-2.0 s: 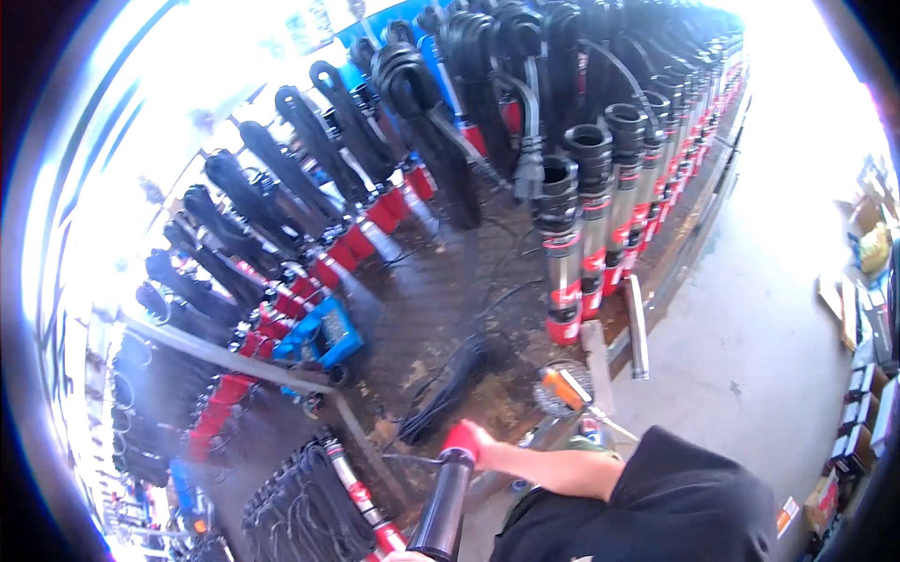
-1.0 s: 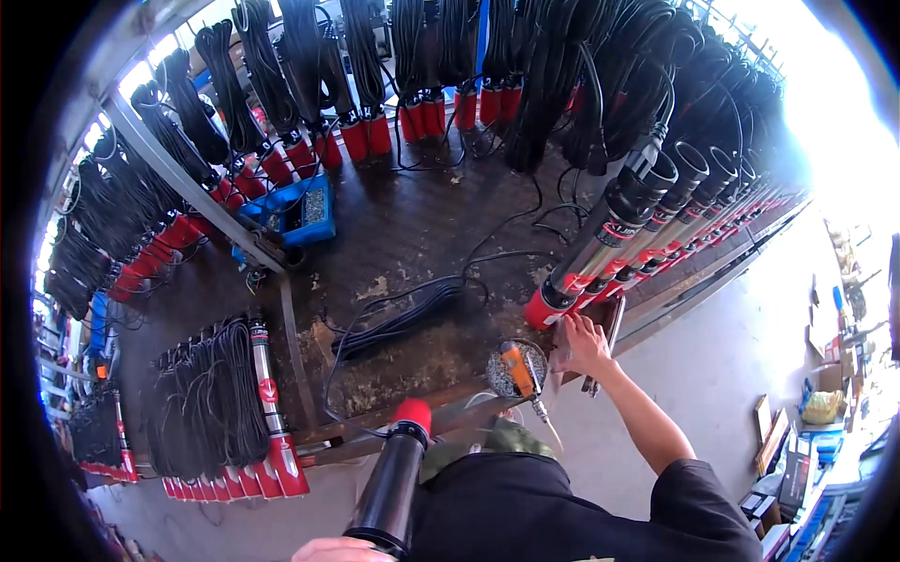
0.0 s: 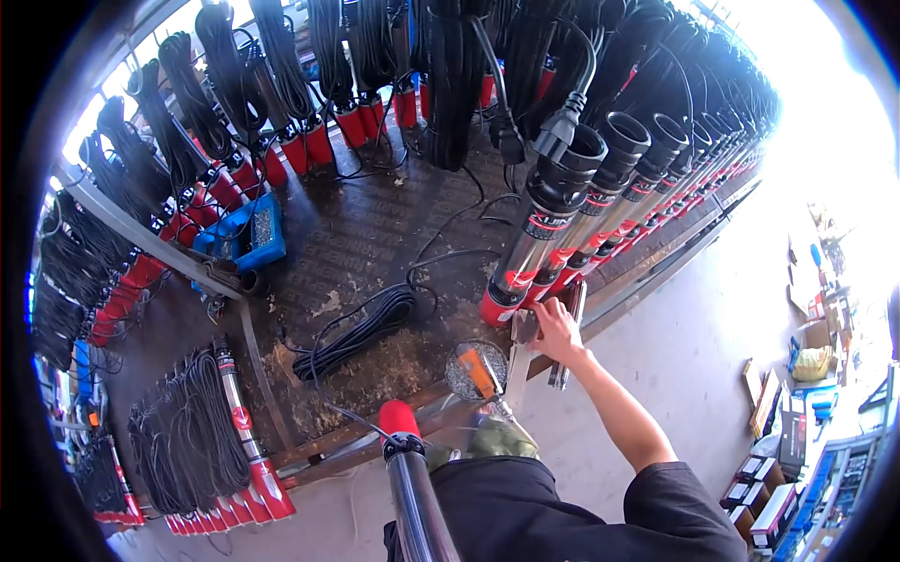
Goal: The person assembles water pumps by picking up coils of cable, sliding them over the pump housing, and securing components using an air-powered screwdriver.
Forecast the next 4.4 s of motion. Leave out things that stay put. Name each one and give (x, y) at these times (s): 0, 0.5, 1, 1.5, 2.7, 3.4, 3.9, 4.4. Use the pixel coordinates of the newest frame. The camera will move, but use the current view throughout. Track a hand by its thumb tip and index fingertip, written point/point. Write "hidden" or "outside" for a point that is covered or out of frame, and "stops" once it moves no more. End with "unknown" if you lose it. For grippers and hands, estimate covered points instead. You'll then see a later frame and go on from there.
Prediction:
steel water pump with red base: (418, 503) (414, 508) (405, 506) (405, 508) (397, 440) (347, 321) (372, 361) (370, 362)
flat metal mesh band: (523, 337) (450, 406) (408, 444) (405, 444) hidden (355, 363) (383, 395) (380, 393)
left hand: outside (393, 420)/(397, 394) (382, 451)/(389, 441) (374, 467)/(390, 444) (416, 461)/(397, 434) (347, 356)/(354, 358) (364, 389)/(371, 400) (382, 390)/(376, 395)
right hand: (534, 349)/(537, 306) (498, 404)/(495, 400) (437, 453)/(423, 437) (436, 458)/(419, 440) (407, 443)/(379, 421) (353, 361)/(364, 345) (372, 397)/(389, 390) (376, 399)/(397, 385)

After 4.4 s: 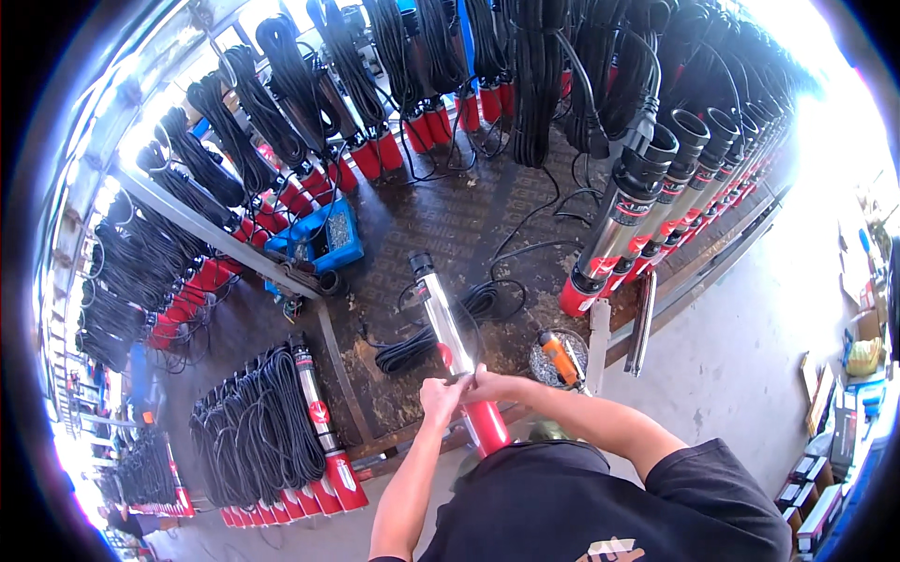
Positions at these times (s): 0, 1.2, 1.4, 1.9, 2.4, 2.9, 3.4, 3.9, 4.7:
orange air-powered screwdriver: (561, 360) (561, 360) (561, 360) (561, 360) (561, 360) (561, 360) (561, 360) (570, 361) (534, 360)
left hand: (466, 381)/(459, 386) (483, 392)/(456, 381) (473, 385)/(465, 371) (492, 376)/(467, 364) stops
right hand: (460, 390)/(479, 377) (470, 378)/(483, 379) (472, 375)/(484, 380) (553, 375)/(548, 368) (540, 367)/(537, 361) (485, 370)/(482, 359) (501, 360)/(500, 356) (571, 339)/(554, 340) (515, 357)/(522, 342)

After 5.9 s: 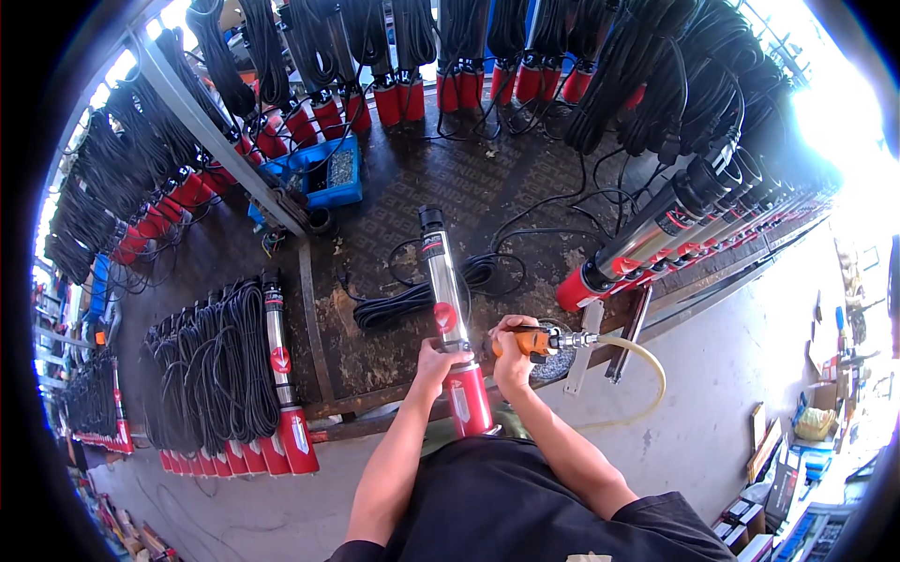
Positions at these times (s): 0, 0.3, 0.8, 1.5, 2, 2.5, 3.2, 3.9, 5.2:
orange air-powered screwdriver: (532, 341) (529, 341) (478, 390) (461, 404) (473, 372) (493, 356) (525, 331) (643, 402) (600, 387)
left hand: (469, 355)/(445, 340) (469, 355)/(445, 341) (465, 353)/(443, 340) (466, 354)/(451, 342) (469, 355)/(448, 341) (470, 354)/(443, 341) (469, 352)/(444, 339) (557, 348)/(552, 350) (482, 364)/(494, 362)
right hand: (499, 332)/(513, 324) (497, 333)/(509, 323) (461, 388)/(454, 371) (467, 381)/(475, 345) (473, 365)/(475, 353) (487, 356)/(485, 335) (489, 330)/(493, 314) (619, 374)/(633, 357) (552, 379)/(561, 355)

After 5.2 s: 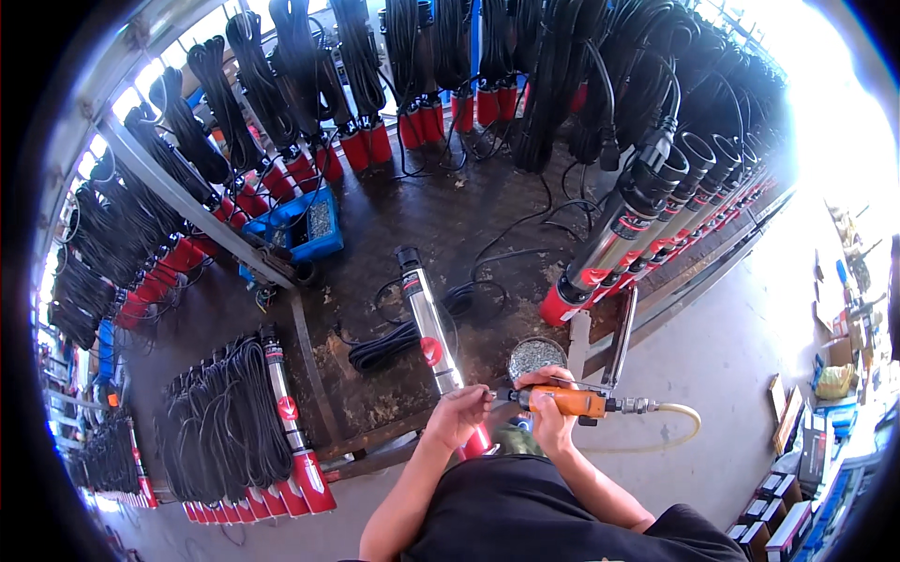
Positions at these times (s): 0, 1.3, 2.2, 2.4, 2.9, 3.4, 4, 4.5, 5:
orange air-powered screwdriver: (570, 402) (510, 368) (542, 384) (538, 377) (534, 351) (481, 279) (479, 252) (478, 250) (512, 263)
left hand: (472, 390)/(484, 387) (424, 375)/(429, 383) (427, 381)/(436, 380) (432, 362)/(441, 364) (430, 341)/(441, 342) (429, 296)/(431, 297) (407, 327)/(412, 317) (416, 307)/(424, 309) (433, 300)/(440, 300)
right hand: (538, 397)/(543, 372) (473, 373)/(474, 360) (495, 377)/(501, 350) (480, 370)/(487, 338) (466, 344)/(470, 314) (432, 284)/(433, 264) (433, 266)/(436, 256) (437, 264)/(438, 248) (461, 274)/(459, 255)

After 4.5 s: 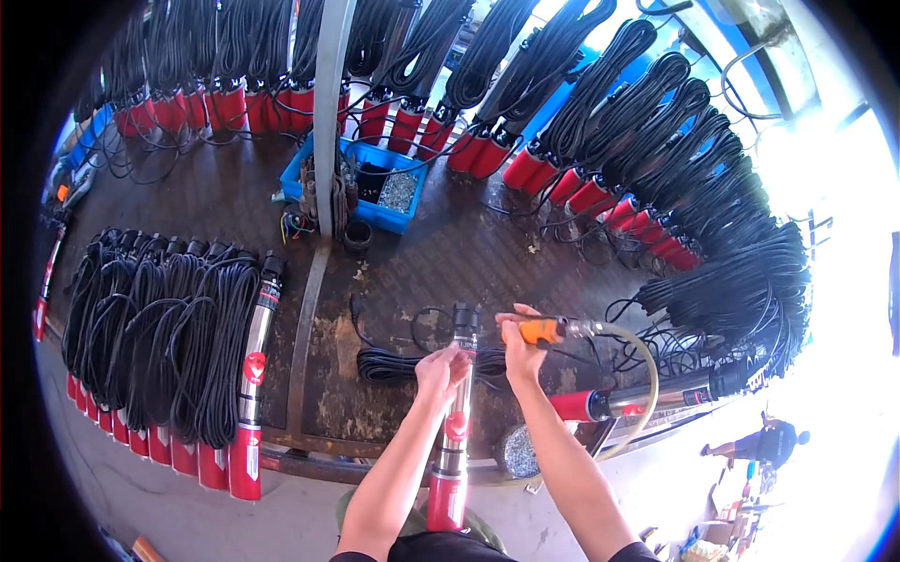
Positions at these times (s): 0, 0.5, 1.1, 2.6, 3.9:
steel water pump with red base: (457, 420) (457, 420) (457, 420) (461, 425) (402, 435)
orange air-powered screwdriver: (540, 330) (569, 367) (535, 329) (548, 414) (548, 461)
left hand: (454, 346)/(459, 352) (481, 352)/(486, 356) (474, 339)/(480, 337) (474, 456)/(437, 428) (424, 447)/(400, 424)
right hand: (511, 326)/(520, 312) (540, 355)/(545, 336) (504, 324)/(512, 307) (547, 393)/(542, 376) (410, 529)/(413, 520)

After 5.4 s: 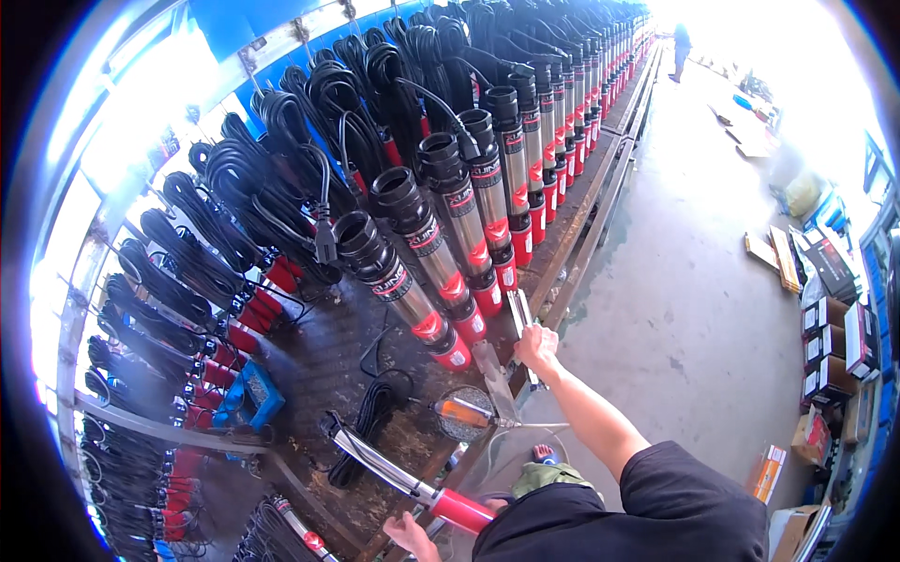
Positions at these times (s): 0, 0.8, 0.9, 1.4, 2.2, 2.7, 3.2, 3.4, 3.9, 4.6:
long steel cable guard strip: (525, 334) (445, 490) (444, 493) (442, 464) (413, 428) (357, 352) (382, 415) (363, 414) (392, 430) (386, 456)
coiled black power cable: (366, 429) (366, 429) (366, 429) (366, 429) (346, 431) (336, 437) (354, 440) stops
left hand: (404, 513)/(395, 516) (424, 471)/(406, 463) (423, 473)/(405, 466) (415, 445)/(401, 443) (341, 376)/(334, 374) (295, 444)/(297, 445) (336, 403)/(339, 406) (334, 396)/(341, 399) (322, 402)/(333, 407) (339, 426)/(328, 429)
right hand: (522, 341)/(527, 342) (423, 461)/(419, 442) (411, 471)/(411, 454) (412, 455)/(422, 440) (404, 445)/(409, 449) (338, 332)/(336, 337) (362, 431)/(369, 421) (352, 433)/(358, 420) (370, 429)/(373, 420) (374, 457)/(364, 435)

